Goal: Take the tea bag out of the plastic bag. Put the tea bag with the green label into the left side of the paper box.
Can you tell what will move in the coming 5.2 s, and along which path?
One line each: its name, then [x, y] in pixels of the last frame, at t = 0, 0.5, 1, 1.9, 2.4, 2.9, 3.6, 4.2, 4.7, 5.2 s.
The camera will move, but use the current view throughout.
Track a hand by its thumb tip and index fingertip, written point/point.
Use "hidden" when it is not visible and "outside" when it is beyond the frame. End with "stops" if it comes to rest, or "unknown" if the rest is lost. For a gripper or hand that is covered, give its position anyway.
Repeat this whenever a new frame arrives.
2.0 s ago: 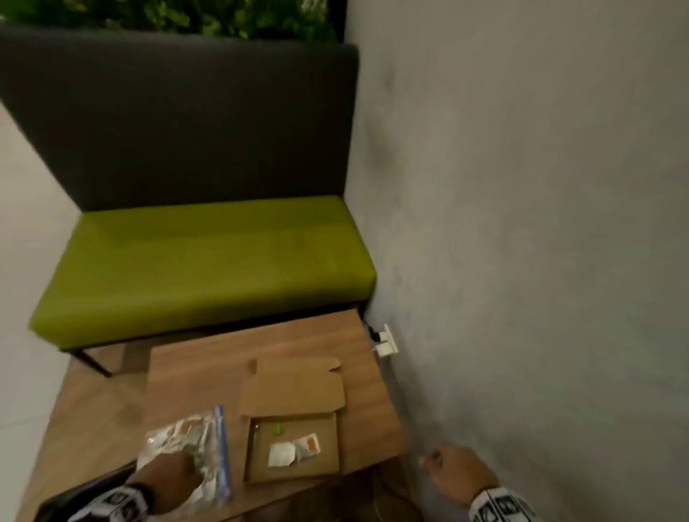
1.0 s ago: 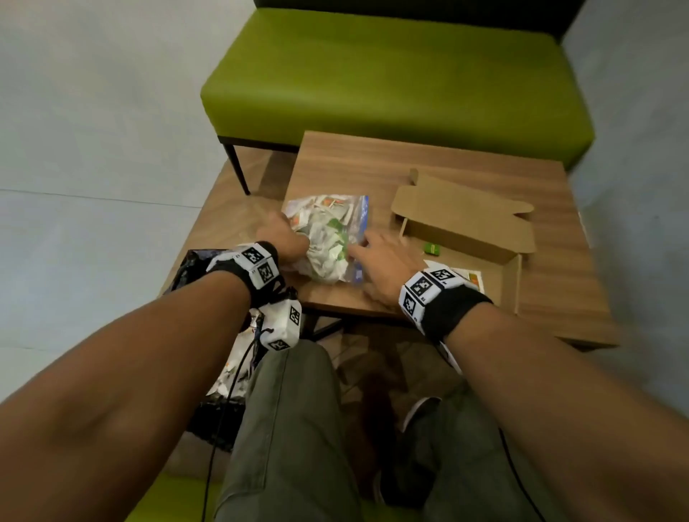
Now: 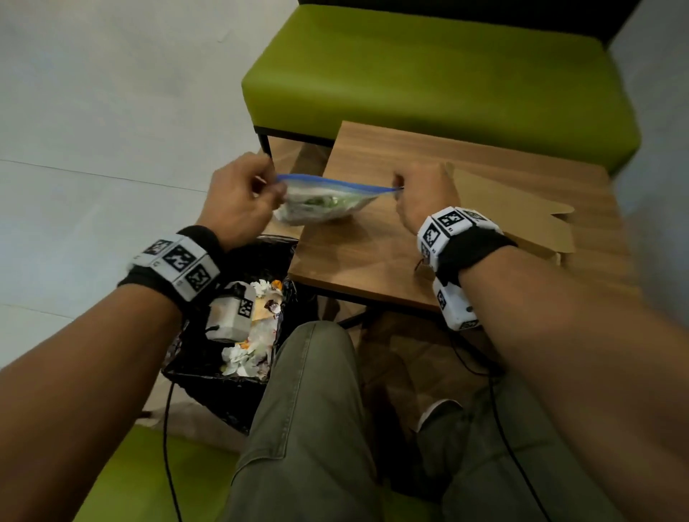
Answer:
clear zip plastic bag: [326, 199] [350, 216] [338, 237] [353, 234] [362, 225] [368, 226] [368, 218] [396, 213] stops
bunch of tea bags: hidden hidden hidden hidden hidden hidden [415, 212] [445, 191] [458, 200] [480, 194]
left hand: [281, 186]/[273, 192] [344, 217]/[343, 223] [334, 196]/[339, 203] [318, 242]/[318, 237] [330, 242]/[329, 230] [344, 235]/[335, 212] [332, 230]/[329, 218] [352, 173]/[326, 173] [451, 197]/[454, 203] [488, 175]/[490, 171]
right hand: [404, 188]/[394, 191] [410, 194]/[395, 191] [361, 246]/[357, 248] [359, 255]/[361, 262] [357, 239]/[352, 234] [374, 231]/[375, 237] [414, 198]/[414, 196] [449, 186]/[451, 178] [448, 190]/[448, 188] [496, 206]/[488, 209]

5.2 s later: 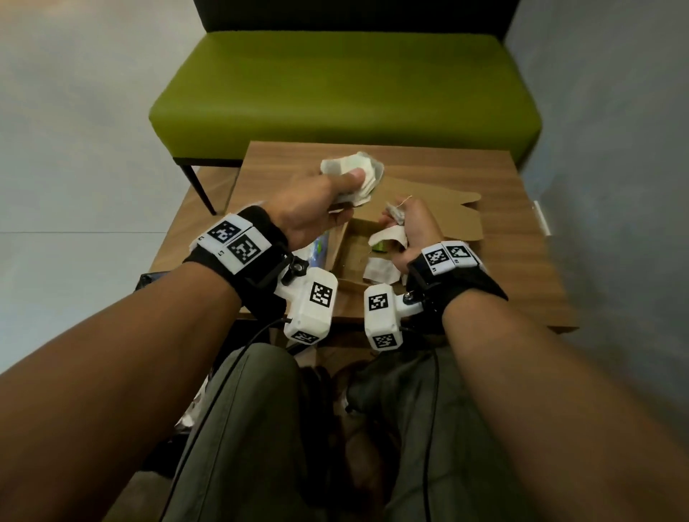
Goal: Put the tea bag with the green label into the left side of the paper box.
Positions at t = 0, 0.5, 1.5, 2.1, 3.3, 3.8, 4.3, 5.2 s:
bunch of tea bags: [368, 196] [403, 195] [419, 230] [433, 220] [467, 254] [455, 239] [443, 236] [442, 223]
green-label tea bag: hidden hidden hidden [391, 271] [408, 234] [408, 230] [411, 218] [409, 210]
left hand: [361, 176]/[366, 172] [409, 191]/[412, 191] [414, 216]/[414, 222] [392, 272]/[389, 262] [403, 218]/[403, 224] [402, 215]/[401, 221] [413, 207]/[414, 209] [405, 199]/[404, 201]
right hand: [394, 205]/[385, 209] [390, 180]/[376, 188] [423, 189]/[394, 205] [418, 189]/[425, 199] [440, 233]/[440, 231] [423, 219]/[429, 223] [408, 224]/[416, 223] [411, 210]/[418, 211]

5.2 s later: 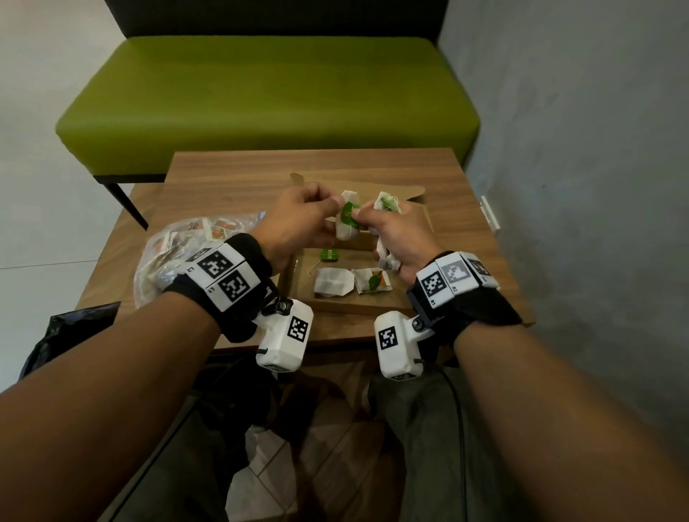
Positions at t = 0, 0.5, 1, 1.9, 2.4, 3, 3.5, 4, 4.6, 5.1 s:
bunch of tea bags: [386, 226] [363, 260] [355, 266] [376, 238] [397, 228] [395, 215] [392, 221] [387, 219] [372, 242] [386, 228]
green-label tea bag: [348, 215] [312, 238] [303, 238] [315, 231] [314, 229] [308, 230] stops
green-label tea bag: [334, 282] [334, 282] [328, 283] [341, 241] [355, 221] [348, 205] [352, 207] [345, 198] [334, 166] [331, 183]
left hand: [343, 203]/[342, 205] [310, 225]/[316, 228] [297, 222]/[304, 222] [312, 214]/[312, 214] [307, 217]/[305, 208] [352, 191]/[350, 192] [338, 212]/[344, 171] [347, 182]/[344, 188] [322, 149]/[328, 159] [331, 159]/[332, 174]
right hand: [353, 215]/[360, 215] [331, 268]/[341, 266] [339, 281]/[342, 279] [359, 241]/[356, 245] [367, 227]/[368, 223] [361, 211]/[364, 204] [358, 206]/[368, 210] [349, 198]/[353, 201] [339, 231]/[338, 233] [353, 201]/[357, 208]

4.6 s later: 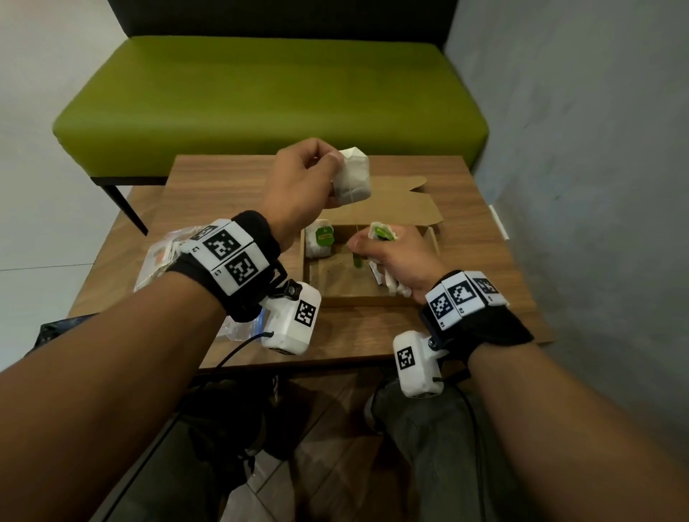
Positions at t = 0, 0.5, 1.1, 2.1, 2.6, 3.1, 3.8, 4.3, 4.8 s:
bunch of tea bags: [385, 255] [401, 241] [404, 240] [396, 237] [401, 226] [402, 227] [400, 224] [381, 244] [365, 250]
green-label tea bag: [351, 176] [347, 195] [344, 224] [355, 224] [356, 214] [360, 219] [351, 215] [345, 234] [332, 246]
left hand: [336, 157]/[342, 168] [345, 168]/[346, 184] [351, 196]/[336, 216] [356, 186]/[350, 208] [363, 223]/[365, 210] [354, 206]/[363, 210] [350, 219]/[350, 209] [341, 231]/[340, 230] [311, 241]/[305, 229]
right hand: [350, 243]/[349, 245] [366, 212]/[370, 220] [372, 210]/[380, 222] [360, 218]/[359, 211] [363, 215]/[369, 208] [365, 217]/[373, 210] [361, 206]/[366, 211] [346, 238]/[355, 242] [334, 255]/[342, 254]

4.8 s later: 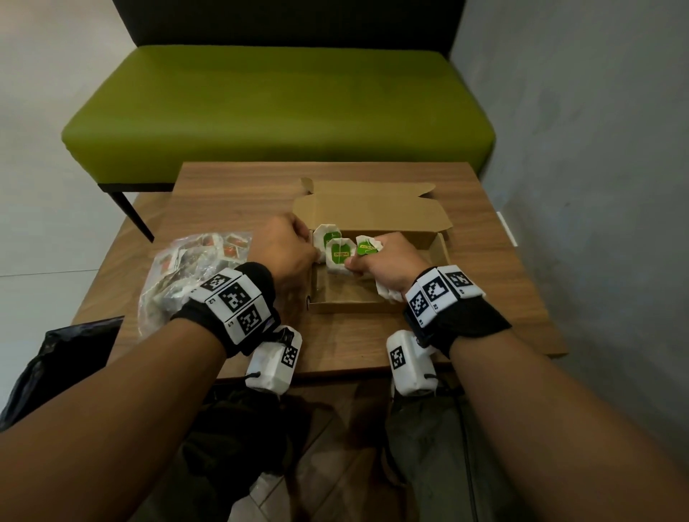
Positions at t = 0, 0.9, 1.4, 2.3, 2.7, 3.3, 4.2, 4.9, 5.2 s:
bunch of tea bags: [374, 258] [360, 229] [375, 225] [349, 246] [366, 242] [393, 235] [462, 229] [454, 241] [455, 242]
green-label tea bag: [340, 254] [329, 236] [329, 248] [326, 245] [333, 238] stops
orange-label tea bag: [391, 277] [391, 277] [391, 277] [391, 277] [391, 277] [391, 277] [409, 262] [425, 231] [418, 233]
left hand: [319, 248]/[313, 237] [315, 236]/[316, 232] [320, 217]/[314, 210] [321, 248]/[328, 233] [337, 228]/[334, 232] [329, 223]/[325, 221] [400, 262]/[395, 255] [409, 236]/[412, 238] [407, 236]/[400, 237]
right hand: [341, 263]/[349, 261] [330, 222]/[346, 230] [341, 220]/[357, 227] [343, 250]/[339, 254] [346, 252]/[358, 260] [372, 239]/[379, 242] [431, 221]/[437, 223] [433, 242]/[442, 235] [433, 243]/[441, 236]

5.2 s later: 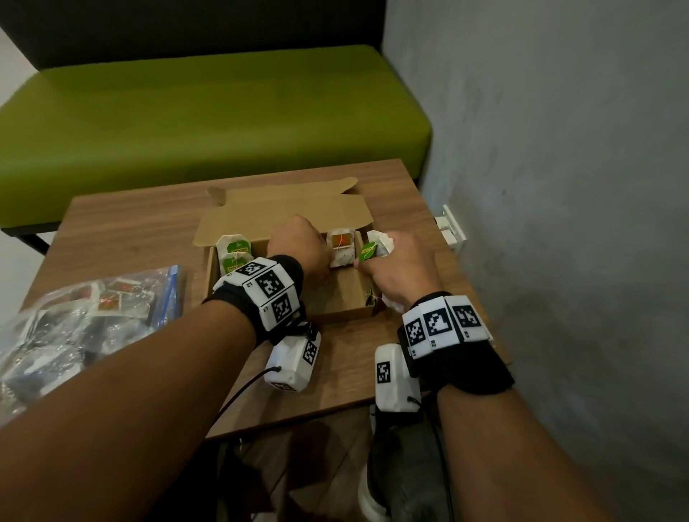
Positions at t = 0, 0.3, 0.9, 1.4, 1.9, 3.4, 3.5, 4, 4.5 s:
bunch of tea bags: [379, 253] [381, 247] [314, 242] [330, 255] [310, 252] [306, 247] [301, 248] [305, 256] [292, 262]
white tea bag: hidden hidden hidden [250, 237] [257, 238] [256, 231] [253, 237] [232, 223] [227, 205]
left hand: [332, 250]/[325, 252] [331, 247]/[322, 252] [297, 219]/[301, 223] [234, 216]/[237, 231] [243, 221]/[247, 230] [252, 235]/[252, 214] [250, 219]/[256, 219] [220, 198]/[229, 203] [203, 190]/[222, 191]
right hand: [355, 257]/[364, 247] [350, 249]/[363, 243] [282, 265]/[285, 237] [307, 234]/[296, 238] [273, 249]/[267, 224] [264, 226]/[264, 234] [252, 225]/[258, 236] [262, 230]/[259, 242] [249, 245]/[246, 257]

